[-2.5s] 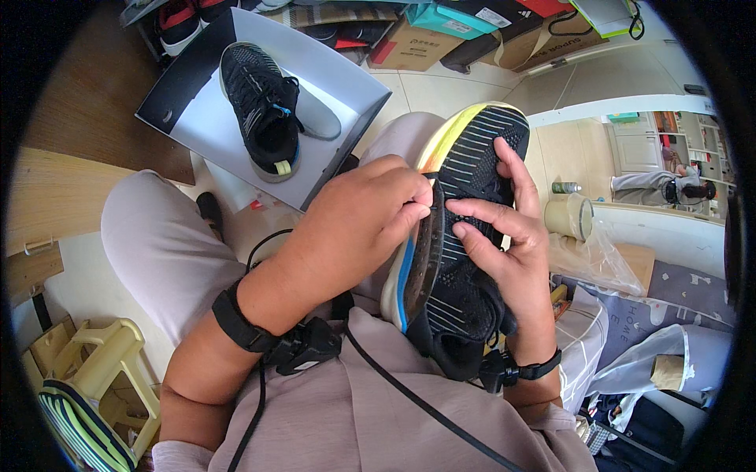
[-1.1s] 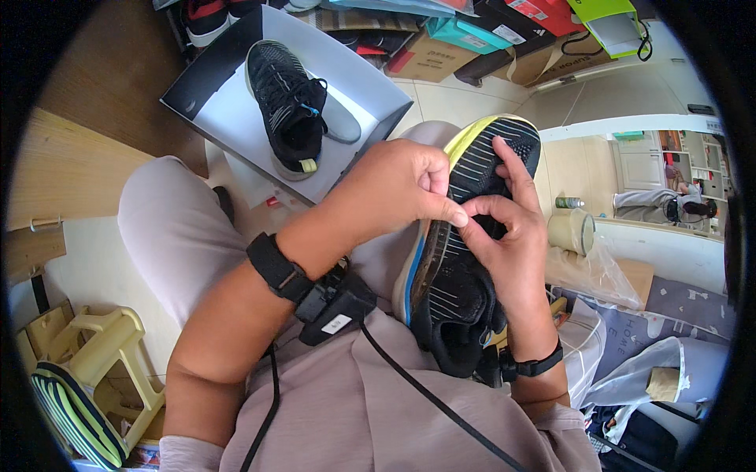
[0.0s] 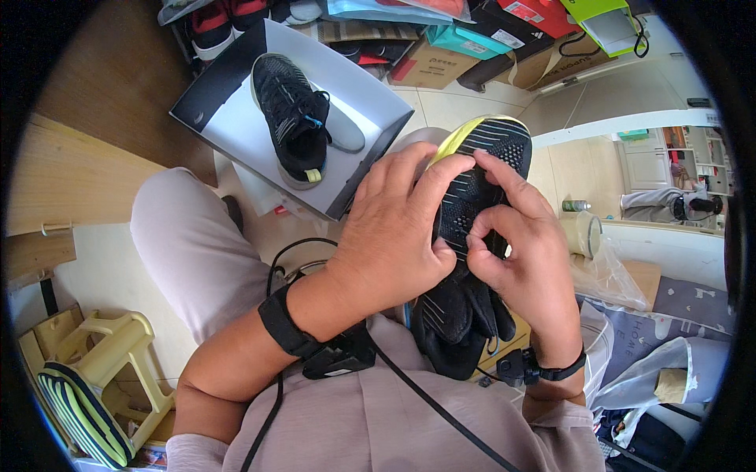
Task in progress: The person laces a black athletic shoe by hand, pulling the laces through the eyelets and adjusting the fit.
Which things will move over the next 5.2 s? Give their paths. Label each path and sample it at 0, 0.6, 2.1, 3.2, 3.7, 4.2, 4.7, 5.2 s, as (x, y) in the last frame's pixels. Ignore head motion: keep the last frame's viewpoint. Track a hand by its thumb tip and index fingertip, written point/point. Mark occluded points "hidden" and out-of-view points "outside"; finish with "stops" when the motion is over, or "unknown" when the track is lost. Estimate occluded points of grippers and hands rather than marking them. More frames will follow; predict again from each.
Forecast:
black athletic shoe: (470, 242) (468, 242) (462, 238) (463, 240) (454, 236) stops
black shoelace: (469, 242) (543, 248) (515, 274) (509, 267) (522, 339) (484, 240) (491, 249) (483, 218)
left hand: (433, 233)/(465, 159) (432, 230)/(453, 153) (427, 241)/(398, 248) (431, 238)/(406, 243) (418, 233)/(391, 240) (427, 239)/(414, 219) (416, 238)/(416, 206) (420, 237)/(435, 214)
right hand: (480, 243)/(490, 233) (601, 283)/(607, 278) (573, 252)/(577, 240) (522, 291)/(548, 300) (686, 330)/(680, 342) (481, 248)/(491, 238) (504, 253)/(509, 274) (495, 236)/(501, 215)

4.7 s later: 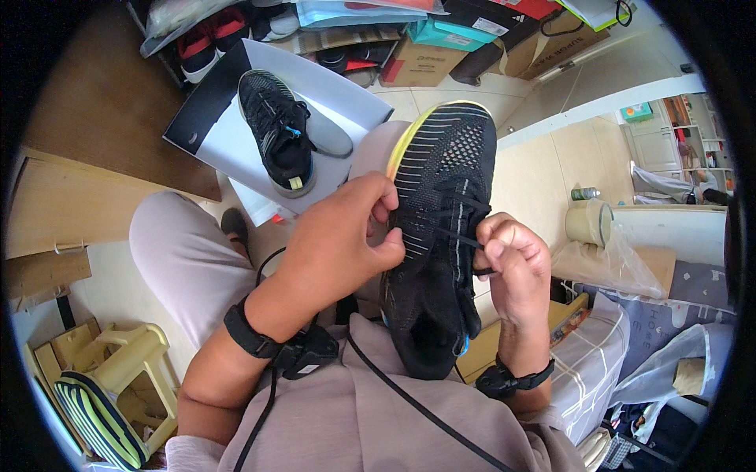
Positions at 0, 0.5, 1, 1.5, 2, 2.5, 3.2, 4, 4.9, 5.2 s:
black athletic shoe: (438, 236) (434, 236) (434, 238) (441, 242) (426, 239) (434, 257) (436, 239) (436, 239) (449, 241) (446, 244)
black shoelace: (470, 242) (467, 211) (482, 203) (536, 161) (509, 170) (504, 180) (319, 83) (219, 205) (236, 247) (258, 254)
left hand: (393, 237)/(388, 205) (395, 235)/(405, 211) (390, 233)/(406, 212) (399, 239)/(410, 216) (384, 240)/(394, 215) (476, 192)/(500, 146) (150, 17)/outside (53, 182)/(60, 143) (31, 258)/(36, 234) (152, 202)/(163, 179)
right hand: (484, 246)/(493, 268) (481, 229)/(486, 206) (495, 211)/(497, 208) (569, 174)/(562, 133) (487, 189)/(486, 161) (484, 185)/(470, 166) (571, 161)/(569, 146) (490, 220)/(483, 204) (492, 227)/(495, 211) (495, 231)/(497, 213)

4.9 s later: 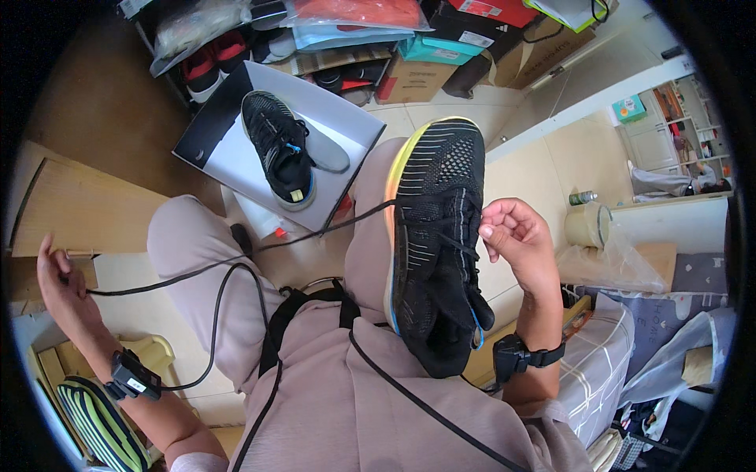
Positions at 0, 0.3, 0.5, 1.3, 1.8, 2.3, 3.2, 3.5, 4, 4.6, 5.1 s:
black athletic shoe: (438, 242) (436, 245) (437, 243) (437, 243) (430, 239) (434, 240) (419, 224) (419, 224) (420, 235) (434, 230) (444, 239)
black shoelace: (242, 256) (263, 256) (287, 243) (346, 183) (342, 181) (364, 217) (499, 236) (519, 238) (485, 234) (489, 327) (437, 222)
left hand: (45, 255)/(51, 234) (167, 207)/(178, 188) (270, 223)/(278, 189) (418, 235)/(410, 225) (395, 229)/(392, 216) (390, 177)/(379, 161) (493, 320)/(505, 284) (445, 272)/(464, 243) (451, 271)/(472, 224) (453, 337)/(466, 317) (411, 219)/(428, 203)
right hand: (481, 229)/(484, 213) (484, 232)/(486, 215) (486, 233)/(486, 213) (476, 243)/(489, 217) (465, 263)/(479, 237) (470, 251)/(479, 240) (564, 244)/(556, 242) (602, 211)/(587, 194) (470, 285)/(467, 273) (443, 302)/(435, 287) (478, 241)/(483, 227)

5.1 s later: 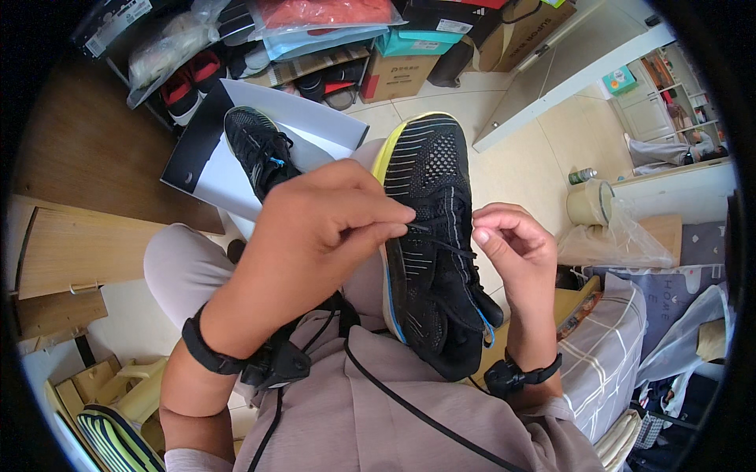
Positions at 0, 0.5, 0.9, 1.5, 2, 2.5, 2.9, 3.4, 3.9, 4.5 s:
black athletic shoe: (432, 242) (431, 241) (429, 242) (428, 243) (431, 244) (430, 245) (437, 248) (445, 250) (451, 251) (456, 256)
black shoelace: (418, 228) (437, 235) (438, 235) (434, 235) (440, 238) (440, 237) (451, 236) (339, 235) (345, 236) (353, 240)
left hand: (391, 228)/(407, 209) (404, 221)/(417, 205) (409, 218)/(419, 206) (405, 224)/(412, 212) (414, 220)/(413, 215) (414, 215)/(408, 218) (428, 220)/(430, 211) (447, 238)/(445, 227) (453, 237)/(453, 227) (462, 229)/(460, 224)
right hand: (470, 240)/(473, 224) (458, 244)/(463, 219) (455, 245)/(457, 222) (452, 246)/(454, 222) (452, 244)/(454, 222) (452, 236)/(455, 218) (455, 232)/(459, 218) (474, 234)/(474, 224) (485, 238)/(489, 230) (499, 238)/(506, 230)

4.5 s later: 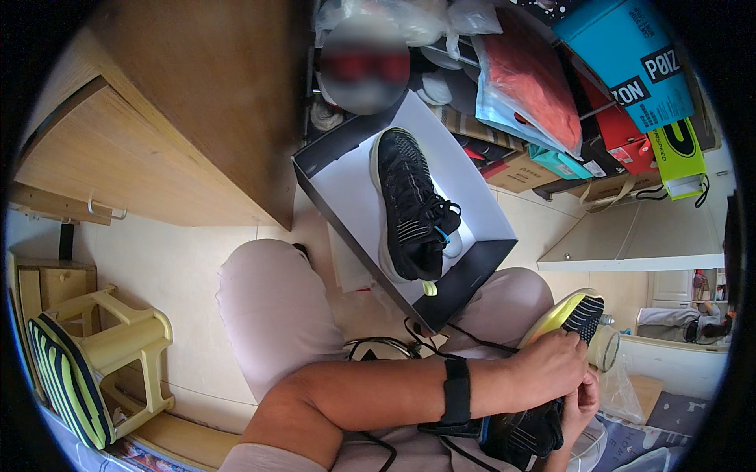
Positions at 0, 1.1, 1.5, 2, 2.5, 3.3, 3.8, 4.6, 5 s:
black athletic shoe: (546, 389) (541, 392) (532, 381) (535, 379) (534, 378) (534, 380) (537, 376) (544, 377) (538, 380)
black shoelace: (467, 337) (462, 340) (465, 333) (552, 380) (553, 380) (553, 375) (556, 374) (562, 372) (589, 379)
left hand: (561, 374)/(559, 368) (554, 383)/(554, 375) (548, 362)/(549, 356) (540, 369)/(545, 363) (544, 367)/(548, 363) (543, 370)/(546, 364) (548, 367)/(551, 361) (546, 376)/(560, 362) (535, 387)/(558, 356)
right hand: (565, 380)/(572, 376) (563, 386)/(564, 378) (550, 375)/(558, 362) (549, 377)/(557, 365) (547, 378)/(556, 365) (556, 389)/(562, 375) (559, 378)/(565, 364) (568, 380)/(572, 380) (636, 406)/(635, 399)

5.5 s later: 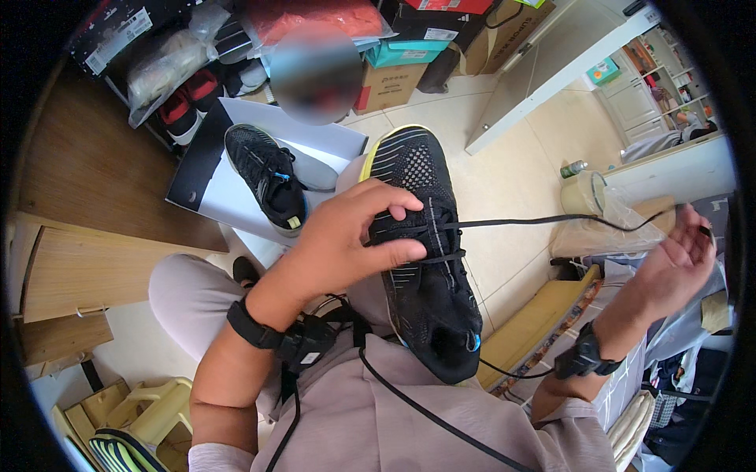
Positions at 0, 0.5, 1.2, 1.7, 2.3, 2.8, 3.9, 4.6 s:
black athletic shoe: (418, 250) (413, 250) (411, 251) (411, 255) (400, 251) (395, 270) (371, 282) (435, 252)
black shoelace: (549, 219) (442, 226) (516, 190) (434, 228) (423, 221) (470, 176) (411, 222) (446, 239)
left hand: (413, 251)/(409, 208) (390, 222)/(402, 207) (399, 257)/(391, 211) (394, 271)/(400, 211) (392, 335)/(462, 315) (337, 346)/(369, 323) (349, 269)/(359, 276) (423, 306)/(408, 302)
right hand: (702, 244)/(696, 231) (455, 231)/(454, 220) (609, 158)/(606, 156) (451, 236)/(446, 216) (442, 219)/(444, 216) (506, 154)/(509, 147) (393, 289)/(383, 250) (462, 252)/(472, 229)

